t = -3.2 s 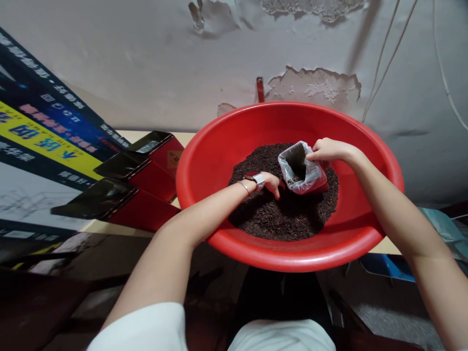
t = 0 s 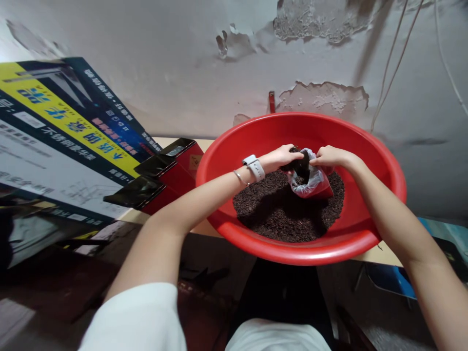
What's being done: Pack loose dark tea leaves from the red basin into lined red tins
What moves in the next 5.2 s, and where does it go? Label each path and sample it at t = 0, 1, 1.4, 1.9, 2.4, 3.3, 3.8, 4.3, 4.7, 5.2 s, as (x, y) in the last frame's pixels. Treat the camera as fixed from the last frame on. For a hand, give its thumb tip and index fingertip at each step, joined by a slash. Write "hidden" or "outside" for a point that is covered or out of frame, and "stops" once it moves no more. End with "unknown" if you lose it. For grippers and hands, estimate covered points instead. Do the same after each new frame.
left hand: (304, 157)/(300, 160) (288, 209)/(284, 189) (283, 181)/(281, 175) (314, 156)/(306, 164) (280, 178)/(277, 175) unknown

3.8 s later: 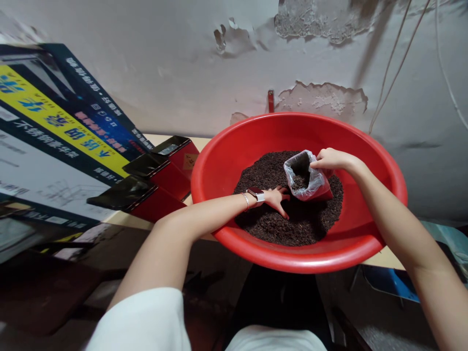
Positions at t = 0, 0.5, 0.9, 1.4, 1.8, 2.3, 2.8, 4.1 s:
red tea tin: (310, 181) (310, 181) (310, 181) (310, 181) (312, 183) (319, 174) (304, 160) (316, 177)
clear plastic liner bag: (304, 175) (304, 176) (305, 176) (305, 176) (307, 179) (318, 164) (307, 151) (312, 170)
left hand: (286, 221)/(291, 202) (283, 221)/(290, 202) (278, 214)/(286, 203) (277, 186)/(283, 175) (306, 168)/(302, 158) (278, 146)/(278, 147) (280, 145)/(277, 155) unknown
right hand: (311, 167)/(317, 174) (312, 168)/(317, 174) (312, 167)/(317, 173) (311, 167)/(317, 174) (310, 167)/(316, 174) (329, 154)/(330, 161) (322, 148)/(321, 153) (319, 159)/(323, 158)

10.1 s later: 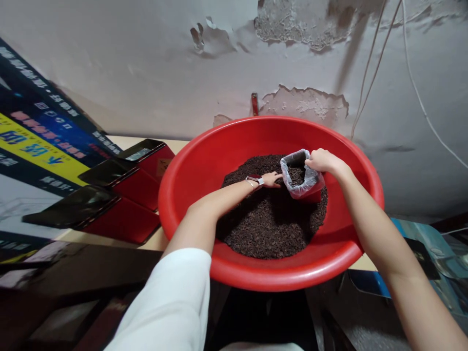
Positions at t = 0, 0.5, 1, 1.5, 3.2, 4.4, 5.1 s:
red tea tin: (304, 180) (304, 181) (302, 181) (303, 183) (303, 182) (278, 187) (268, 176)
clear plastic liner bag: (301, 174) (301, 173) (298, 173) (299, 176) (301, 176) (277, 179) (269, 167)
left hand: (281, 187)/(284, 177) (276, 220)/(282, 203) (273, 186)/(272, 180) unknown
right hand: (307, 161)/(309, 162) (307, 161)/(310, 163) (304, 162)/(307, 162) (305, 162)/(308, 163) (303, 162)/(307, 162) (275, 168)/(277, 172) (300, 186)/(298, 189)

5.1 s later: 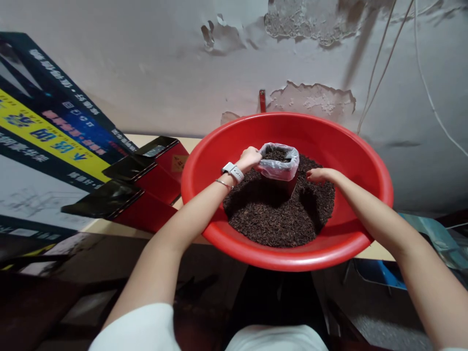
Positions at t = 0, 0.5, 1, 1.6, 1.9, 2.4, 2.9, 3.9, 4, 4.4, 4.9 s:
clear plastic liner bag: (279, 162) (282, 166) (284, 167) stops
left hand: (259, 159)/(263, 161) (264, 161)/(262, 163) stops
right hand: (308, 181)/(306, 183) (286, 213)/(290, 199) unknown

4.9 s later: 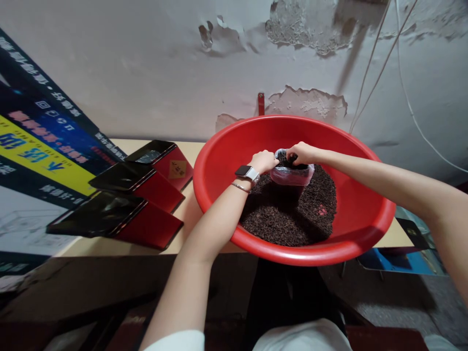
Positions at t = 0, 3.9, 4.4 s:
red tea tin: (291, 177) (417, 230) (419, 233)
clear plastic liner bag: (292, 170) (425, 215) (434, 216)
left hand: (276, 161)/(273, 164) (401, 194)/(403, 194) (419, 191)/(417, 187)
right hand: (295, 163)/(286, 161) (431, 204)/(442, 213) (436, 199)/(454, 203)

